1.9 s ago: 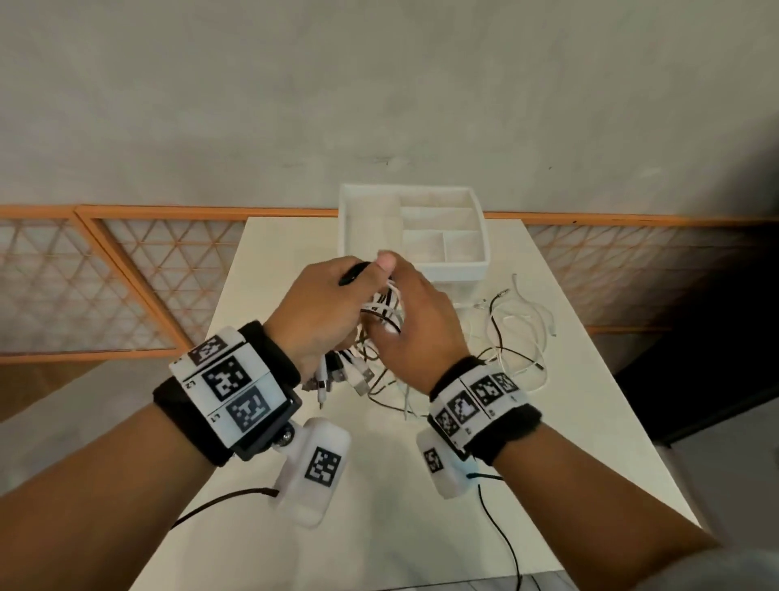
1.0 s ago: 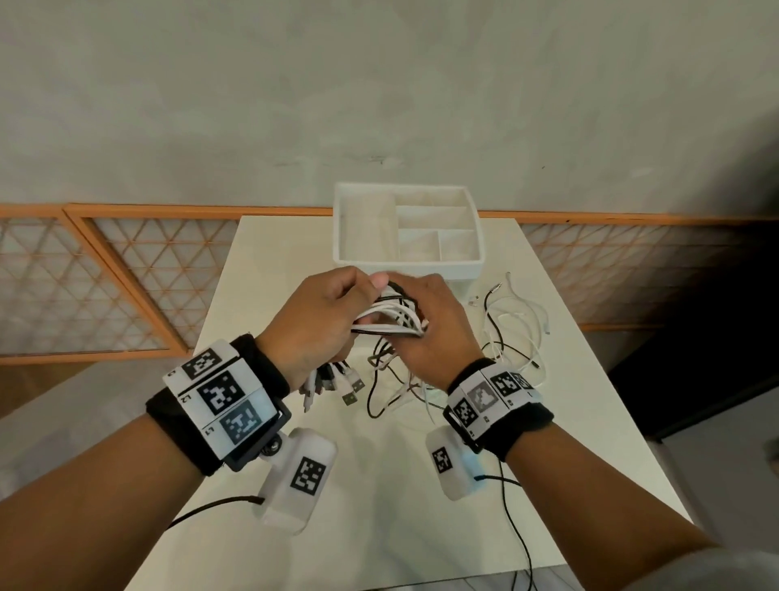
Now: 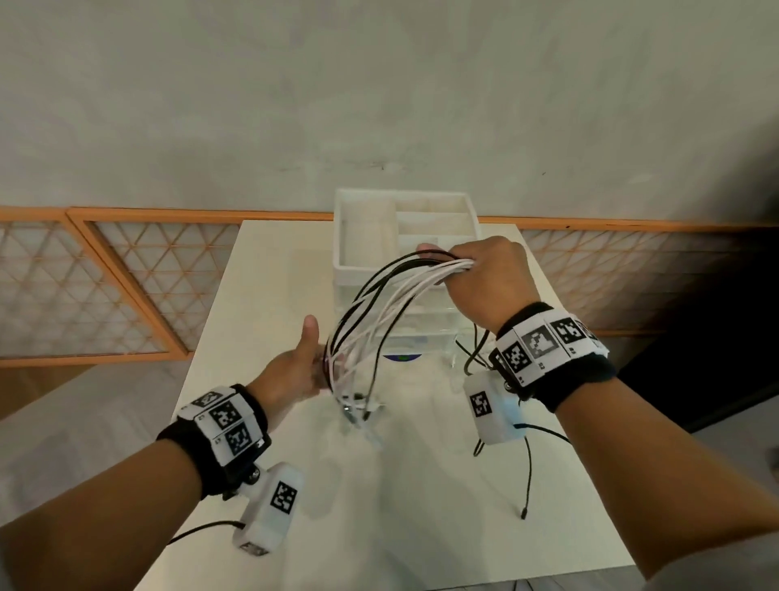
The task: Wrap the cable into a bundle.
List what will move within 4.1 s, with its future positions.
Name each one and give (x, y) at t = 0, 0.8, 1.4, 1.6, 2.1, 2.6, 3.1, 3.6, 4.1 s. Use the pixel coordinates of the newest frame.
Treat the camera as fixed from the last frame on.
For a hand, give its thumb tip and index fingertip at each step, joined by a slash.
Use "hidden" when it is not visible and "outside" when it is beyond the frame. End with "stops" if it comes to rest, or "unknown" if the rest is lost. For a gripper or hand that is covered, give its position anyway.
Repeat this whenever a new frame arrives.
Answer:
bunch of black and white cables: (389, 286) (414, 266) (375, 266) (385, 267) (389, 280) (391, 249) (379, 252) (386, 266) (377, 252)
left hand: (320, 311)/(351, 365) (396, 230)/(372, 278) (363, 227)/(352, 261) (370, 229)/(359, 258) (382, 241)/(353, 260) (353, 201)/(327, 227) (352, 202)/(330, 238) (373, 217)/(352, 255) (349, 182)/(308, 220)
right hand: (433, 263)/(436, 280) (434, 275)/(456, 272) (487, 315)/(491, 313) (461, 342)/(450, 300) (393, 316)/(394, 317) (489, 362)/(486, 339) (524, 359)/(521, 335) (453, 340)/(455, 335) (441, 369)/(450, 385)

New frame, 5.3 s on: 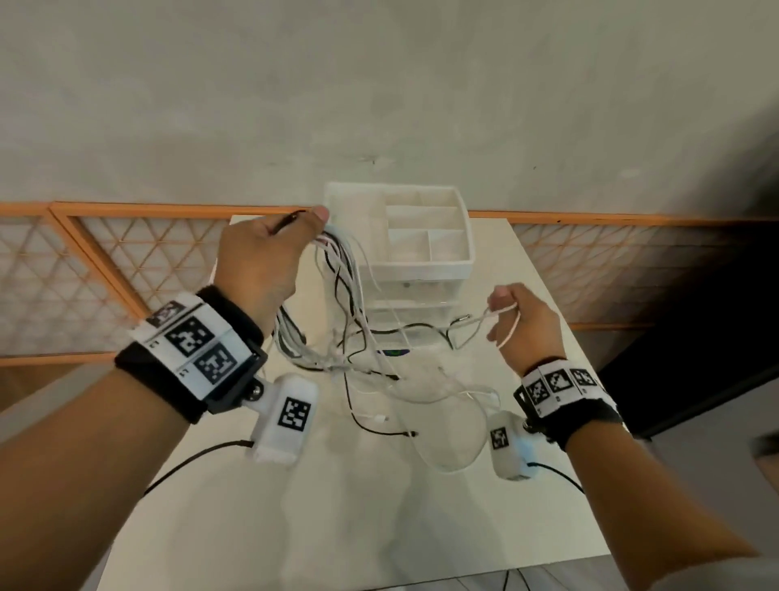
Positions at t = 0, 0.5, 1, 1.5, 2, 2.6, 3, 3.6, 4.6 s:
bunch of black and white cables: (344, 268) (340, 251) (370, 269) (350, 233) (330, 247) (393, 281) (392, 253) (371, 254) (346, 252)
left hand: (321, 205)/(318, 236) (299, 182)/(284, 218) (355, 225)/(336, 253) (306, 160)/(285, 191) (294, 184)/(295, 219) (396, 240)/(391, 263) (352, 189)/(353, 222) (338, 193)/(341, 222) (307, 178)/(314, 208)
right hand: (502, 291)/(492, 308) (497, 405)/(485, 374) (388, 302)/(406, 314) (483, 345)/(482, 352) (533, 379)/(514, 374) (391, 290)/(391, 280) (440, 364)/(441, 350) (498, 341)/(481, 292) (508, 404)/(510, 358)

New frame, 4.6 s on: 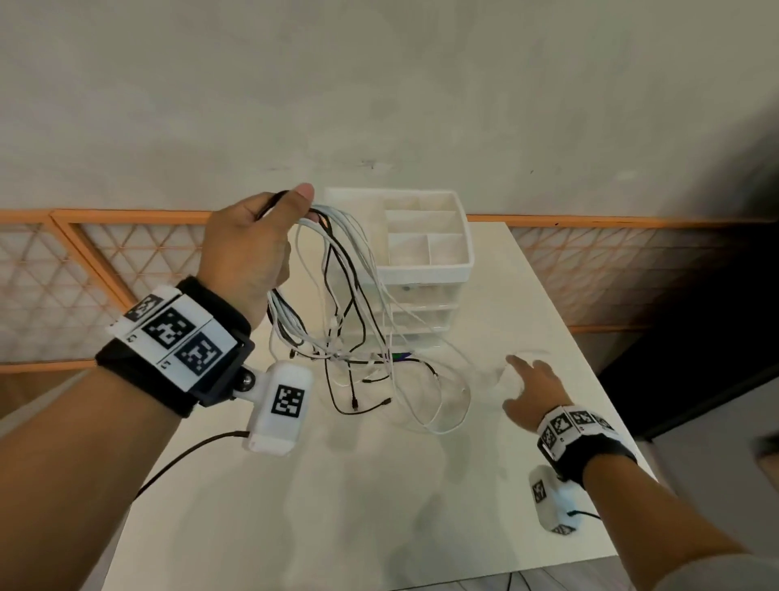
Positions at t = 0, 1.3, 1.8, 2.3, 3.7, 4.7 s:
bunch of black and white cables: (347, 256) (444, 251) (443, 286) (443, 234) (437, 417) (467, 418)
left hand: (308, 184)/(315, 213) (355, 298)/(338, 351) (353, 285)/(330, 329) (358, 280)/(347, 314) (330, 443)/(314, 456) (361, 410)/(358, 398)
right hand: (508, 405)/(509, 360) (535, 177)/(529, 188) (537, 273)/(527, 259) (522, 180)/(516, 157) (394, 440)/(398, 435) (359, 401)/(351, 383)

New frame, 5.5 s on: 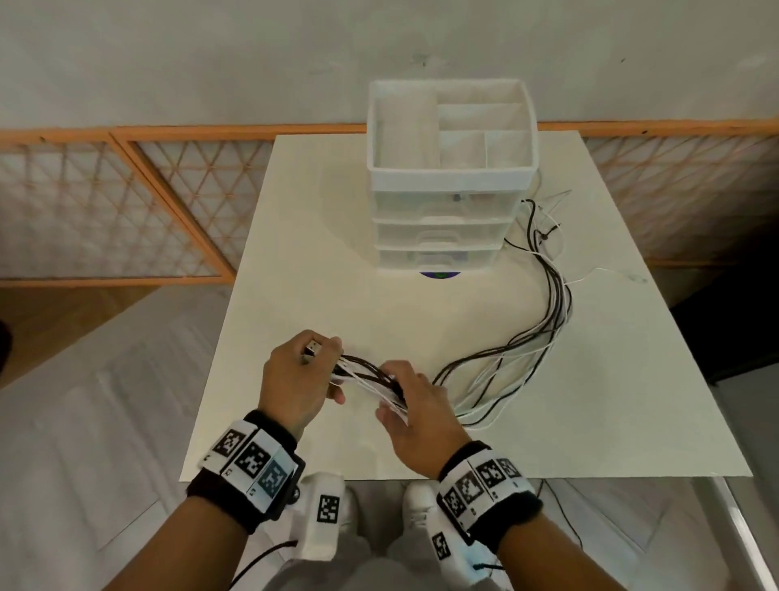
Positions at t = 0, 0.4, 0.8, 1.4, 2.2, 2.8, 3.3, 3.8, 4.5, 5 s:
bunch of black and white cables: (475, 372) (463, 365) (452, 367) (470, 356) (501, 341) (392, 344) (413, 242) (364, 290) (377, 302) (382, 316)
left hand: (339, 338)/(340, 357) (332, 341)/(332, 359) (327, 342)/(333, 348) (337, 294)/(361, 333) (388, 281)/(381, 272) (392, 321)/(366, 366) (359, 238)/(383, 239) (381, 240)/(395, 254) (410, 293)/(416, 306) (416, 304)/(427, 302)
right hand: (378, 406)/(375, 368) (414, 396)/(409, 372) (339, 361)/(329, 339) (348, 364)/(342, 340) (365, 362)/(378, 373) (405, 333)/(394, 341) (450, 271)/(435, 282) (394, 316)/(382, 284) (405, 256)/(361, 235) (410, 272)/(374, 261)

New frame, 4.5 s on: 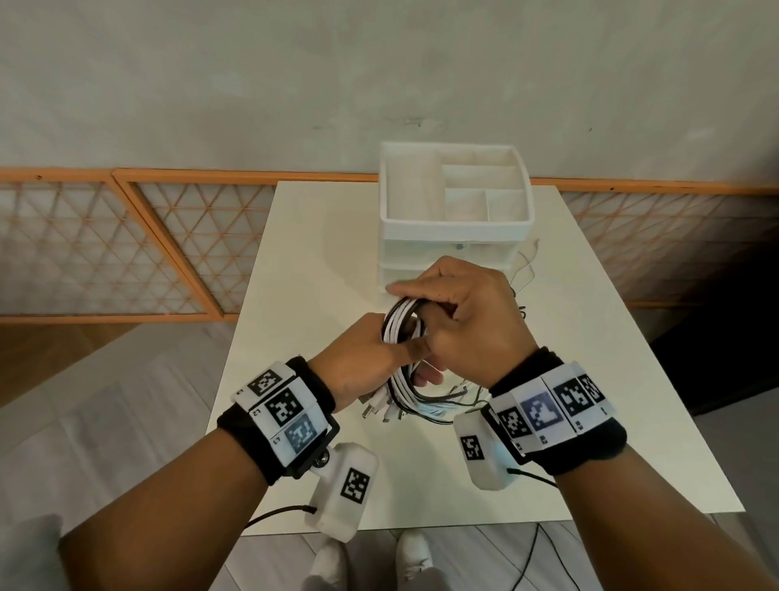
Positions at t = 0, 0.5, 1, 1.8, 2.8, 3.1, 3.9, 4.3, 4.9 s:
bunch of black and white cables: (404, 347) (409, 360) (405, 354) (415, 356) (386, 308) (376, 297) (417, 348) (429, 334) (390, 334)
left hand: (435, 338)/(441, 351) (442, 349)/(450, 347) (434, 340)/(431, 359) (442, 385)/(410, 387) (428, 275)/(409, 291) (418, 268)/(407, 280) (451, 343)/(441, 356) (458, 346)/(437, 348) (428, 318)/(415, 331)
right hand: (430, 304)/(392, 285) (434, 319)/(403, 309) (418, 310)/(399, 290) (468, 349)/(463, 349) (405, 329)/(389, 312) (402, 330)/(382, 313) (449, 331)/(466, 353) (473, 317)/(457, 312) (491, 303)/(486, 312)

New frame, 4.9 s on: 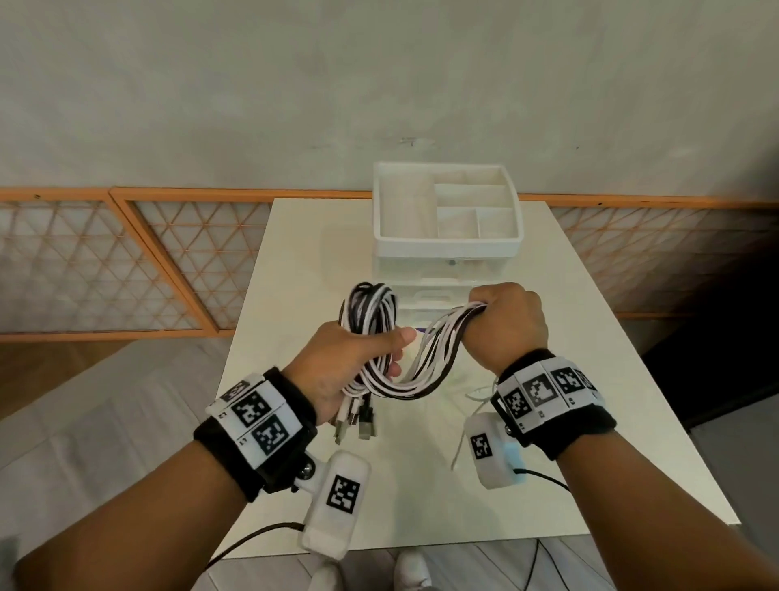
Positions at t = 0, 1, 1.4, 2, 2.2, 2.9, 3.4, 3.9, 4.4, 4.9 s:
bunch of black and white cables: (383, 351) (375, 313) (388, 334) (359, 317) (363, 308) (341, 285) (381, 328) (412, 325) (383, 324) (401, 318)
left hand: (421, 335)/(408, 348) (393, 315)/(384, 307) (427, 328)/(432, 316) (386, 291)/(384, 307) (416, 304)/(389, 300) (371, 277)/(373, 277) (411, 348)/(406, 335) (418, 359)/(419, 318) (396, 348)/(398, 328) (443, 325)/(422, 303)
right hand: (482, 319)/(477, 328) (434, 309)/(428, 311) (414, 312)/(403, 304) (386, 347)/(372, 314) (383, 349)/(365, 350) (376, 384)/(376, 376) (412, 378)/(437, 380) (413, 339)/(419, 314) (435, 311)/(425, 326) (431, 289)/(416, 308)

